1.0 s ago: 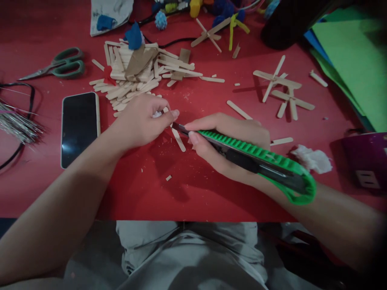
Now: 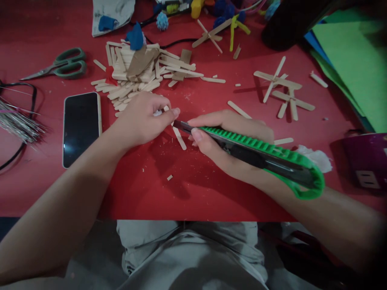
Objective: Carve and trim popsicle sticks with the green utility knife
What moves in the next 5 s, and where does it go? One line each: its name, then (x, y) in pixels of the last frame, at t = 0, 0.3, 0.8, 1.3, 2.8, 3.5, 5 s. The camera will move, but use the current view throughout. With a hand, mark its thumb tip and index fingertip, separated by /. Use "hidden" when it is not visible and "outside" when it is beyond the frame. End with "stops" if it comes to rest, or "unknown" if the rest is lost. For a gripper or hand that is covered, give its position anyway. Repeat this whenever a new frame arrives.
green utility knife: (254, 152) (253, 151) (250, 159) (245, 162) (245, 157) (241, 164) (331, 158)
right hand: (194, 136)/(190, 132) (196, 137)/(189, 133) (194, 136)/(189, 137) (193, 141)/(188, 144) (193, 140)/(189, 142) (195, 141)/(189, 144) (219, 134)/(211, 123)

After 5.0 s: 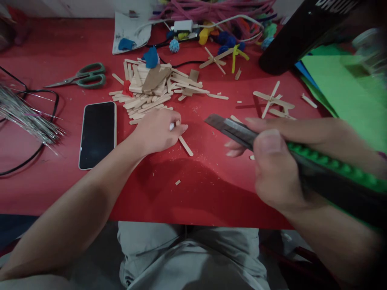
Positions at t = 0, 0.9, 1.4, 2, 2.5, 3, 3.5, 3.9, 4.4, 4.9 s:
green utility knife: (314, 168) (262, 138) (267, 128) (268, 134) (269, 131) (269, 134) (266, 136) (259, 139) (255, 139) (250, 141)
wooden popsicle stick: (182, 140) (200, 128) (201, 128) (203, 131) (205, 133) (204, 133) (204, 136) (201, 138) (202, 136) (199, 135)
small white tissue wad: (172, 126) (169, 119) (169, 119) (172, 127) (172, 127) (171, 129) (175, 151) (175, 145) (174, 137) (171, 134)
left hand: (184, 127)/(171, 134) (199, 115)/(185, 129) (199, 122)/(191, 129) (198, 128)/(196, 138) (201, 131)/(198, 138) (199, 132)/(197, 137) (200, 140)/(201, 147) (197, 142)/(198, 147) (203, 139)/(194, 146) (197, 136)/(189, 144)
right hand: (226, 145)/(220, 136) (212, 131)/(209, 120) (216, 131)/(214, 116) (213, 131)/(216, 111) (216, 133)/(215, 111) (215, 133)/(217, 110) (213, 133)/(215, 112) (210, 134)/(212, 117) (212, 134)/(210, 116) (209, 135)/(208, 118)

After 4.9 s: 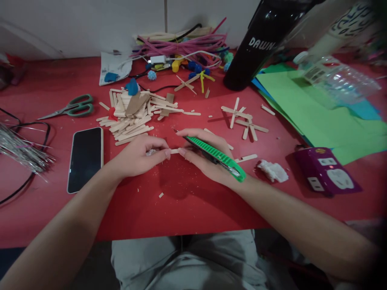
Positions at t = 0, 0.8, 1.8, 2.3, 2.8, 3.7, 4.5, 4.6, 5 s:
green utility knife: (213, 154) (210, 155) (215, 155) (230, 143) (215, 154) (227, 152) (226, 158) (229, 155) (232, 152)
wooden popsicle stick: (174, 151) (174, 167) (176, 166) (185, 152) (172, 147) (169, 150) (171, 151) (172, 154) (172, 156)
small white tissue wad: (151, 152) (159, 164) (162, 164) (159, 162) (151, 144) (151, 147) (153, 154) stops
left hand: (172, 153)/(169, 159) (175, 168)/(169, 176) (173, 171)/(172, 180) (178, 166)/(173, 172) (168, 143)/(160, 154) (164, 147)/(159, 159) (166, 151)/(159, 162) (168, 154)/(160, 162) (166, 155)/(162, 153)
right hand: (180, 151)/(178, 137) (177, 152)/(172, 138) (178, 149)/(178, 137) (190, 135)/(191, 123) (183, 146)/(181, 138) (183, 149)/(183, 145) (183, 152)/(184, 152) (185, 152)/(186, 153) (188, 152)/(187, 154)

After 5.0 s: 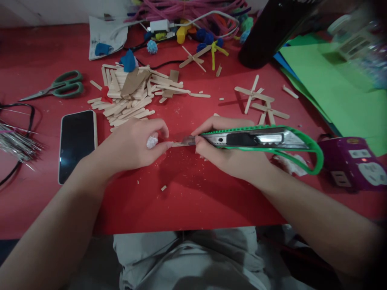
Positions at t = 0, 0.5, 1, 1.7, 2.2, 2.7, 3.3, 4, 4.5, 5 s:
green utility knife: (254, 140) (252, 141) (251, 141) (252, 122) (250, 124) (251, 127) (250, 121) (256, 118) (262, 119) (254, 119)
wooden popsicle stick: (176, 144) (178, 146) (181, 143) (184, 148) (183, 149) (183, 150) (183, 151) (184, 149) stops
small white tissue wad: (152, 142) (156, 149) (161, 148) hidden hidden hidden hidden hidden hidden hidden
left hand: (169, 143)/(164, 141) (169, 150)/(168, 153) (178, 158)/(176, 135) (191, 165)/(180, 130) (187, 164)/(179, 131) (188, 166)/(178, 132) (189, 168)/(179, 130) (190, 166)/(177, 131) (191, 166)/(176, 131) (190, 165)/(181, 131)
right hand: (196, 140)/(195, 143) (195, 142)/(190, 142) (193, 151)/(188, 146) (192, 139)/(202, 147) (185, 141)/(199, 146) (187, 142)/(199, 148) (186, 139)/(198, 145) (186, 141)/(205, 147) (189, 135)/(205, 146) (186, 138)/(202, 146)

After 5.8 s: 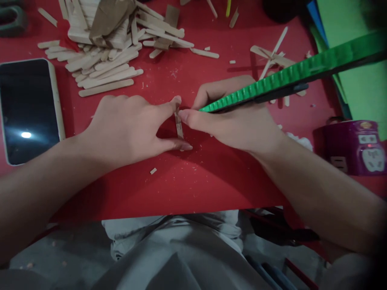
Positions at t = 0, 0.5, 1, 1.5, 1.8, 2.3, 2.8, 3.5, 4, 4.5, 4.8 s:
green utility knife: (290, 79) (290, 78) (292, 78) (291, 86) (289, 85) (291, 83) (284, 87) (280, 88) (279, 88) stops
left hand: (187, 146)/(172, 103) (189, 145)/(171, 111) (191, 146)/(166, 121) (193, 135)/(177, 113) (193, 146)/(170, 115) (191, 144)/(169, 107) (192, 143)/(174, 103) (190, 142)/(174, 103) (190, 145)/(176, 101) (190, 146)/(174, 103) (190, 145)/(173, 105)
right hand: (182, 116)/(201, 124) (180, 115)/(202, 123) (181, 115)/(206, 124) (183, 116)/(208, 124) (183, 116)/(210, 124) (183, 116)/(208, 128) stops

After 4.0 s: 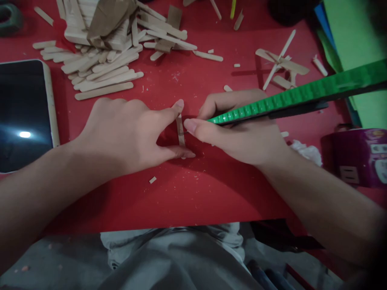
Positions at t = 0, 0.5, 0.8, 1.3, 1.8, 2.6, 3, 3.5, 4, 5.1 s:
green utility knife: (294, 97) (293, 98) (291, 98) (295, 102) (294, 107) (297, 108) (303, 94) (299, 99) (297, 104) (304, 91)
left hand: (193, 153)/(178, 105) (192, 153)/(175, 107) (192, 153)/(174, 109) (203, 147)/(171, 113) (197, 150)/(167, 116) (193, 148)/(171, 113) (192, 152)/(172, 109) (196, 151)/(171, 112) (192, 146)/(170, 116) (192, 147)/(170, 110)
right hand: (186, 124)/(208, 138) (185, 125)/(208, 138) (185, 125)/(209, 138) (185, 130)/(208, 140) (183, 129)/(211, 140) (187, 128)/(213, 141) (185, 124)/(207, 138) (184, 125)/(206, 138) (185, 129)/(210, 141) (198, 98)/(202, 116)

